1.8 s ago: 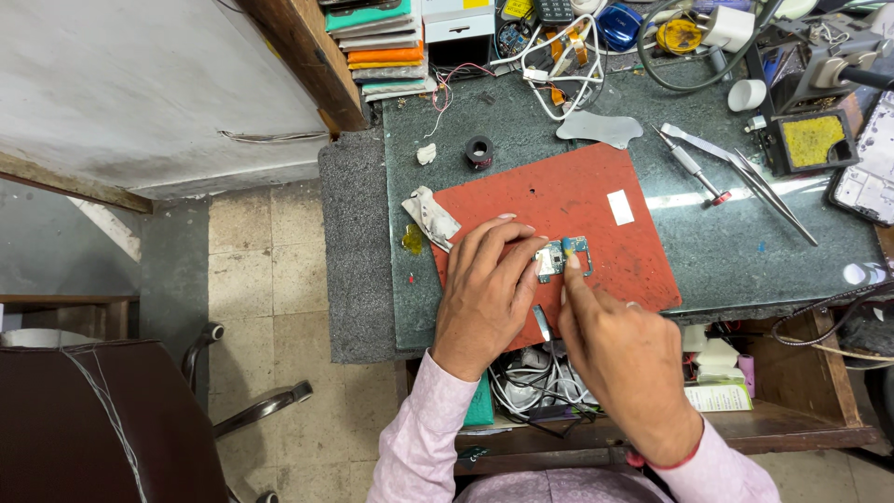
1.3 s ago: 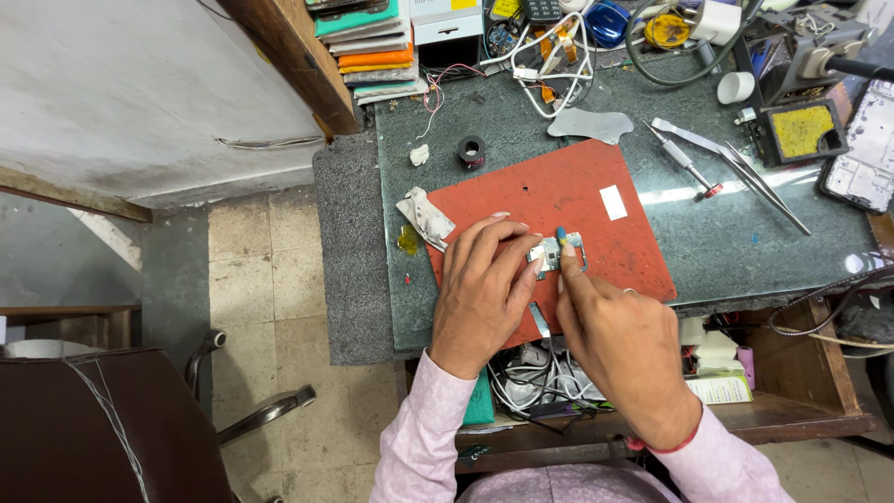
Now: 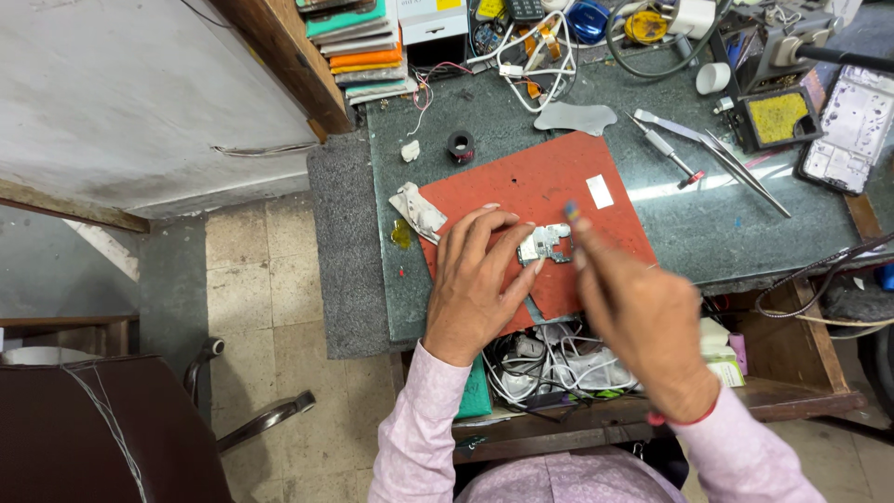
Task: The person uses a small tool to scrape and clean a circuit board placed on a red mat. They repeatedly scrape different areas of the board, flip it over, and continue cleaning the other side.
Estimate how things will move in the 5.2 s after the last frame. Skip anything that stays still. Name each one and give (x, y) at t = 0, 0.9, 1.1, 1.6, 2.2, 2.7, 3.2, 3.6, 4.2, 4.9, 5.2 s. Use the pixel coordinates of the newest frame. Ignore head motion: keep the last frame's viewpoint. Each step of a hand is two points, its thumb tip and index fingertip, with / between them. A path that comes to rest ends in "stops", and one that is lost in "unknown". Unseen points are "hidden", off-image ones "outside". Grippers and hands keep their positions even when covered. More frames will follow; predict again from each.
small green circuit board: (543, 245) (530, 254) (530, 253) (532, 253) (529, 253) (525, 251) (525, 224) stops
blue and green toothbrush: (573, 217) (614, 150) (619, 154) (631, 164) stops
small flat metal blade: (599, 191) (599, 191) (599, 191) (586, 201) (570, 213) (559, 207) (564, 202) (557, 203) stops
left hand: (536, 268)/(529, 227) (551, 274)/(525, 213) (549, 275)/(528, 215) (549, 279)/(532, 217) (546, 279)/(530, 217) (540, 277)/(533, 217) (525, 214)/(526, 181) stops
right hand: (583, 263)/(582, 222) (602, 201)/(605, 166) (600, 206)/(607, 168) (595, 213)/(603, 198) (564, 224)/(562, 203) (560, 216)/(553, 201) (564, 210)/(558, 197) (562, 211)/(553, 197) (560, 214)/(553, 203) stops

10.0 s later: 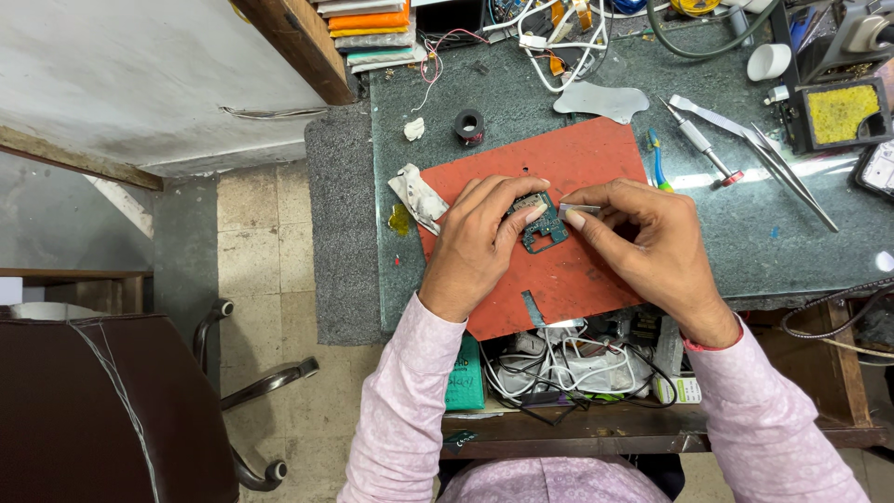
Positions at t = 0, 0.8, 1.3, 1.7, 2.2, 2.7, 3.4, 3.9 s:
small flat metal blade: (578, 210) (579, 211) (579, 212) (581, 213) (578, 215) (578, 216) (596, 199) (584, 210)
right hand: (573, 220)/(571, 202) (574, 220)/(569, 202) (576, 221)/(569, 205) (579, 220)/(568, 207) (578, 224)/(567, 208) (575, 226)/(570, 211) (593, 208)/(591, 195) (583, 218)/(581, 202)

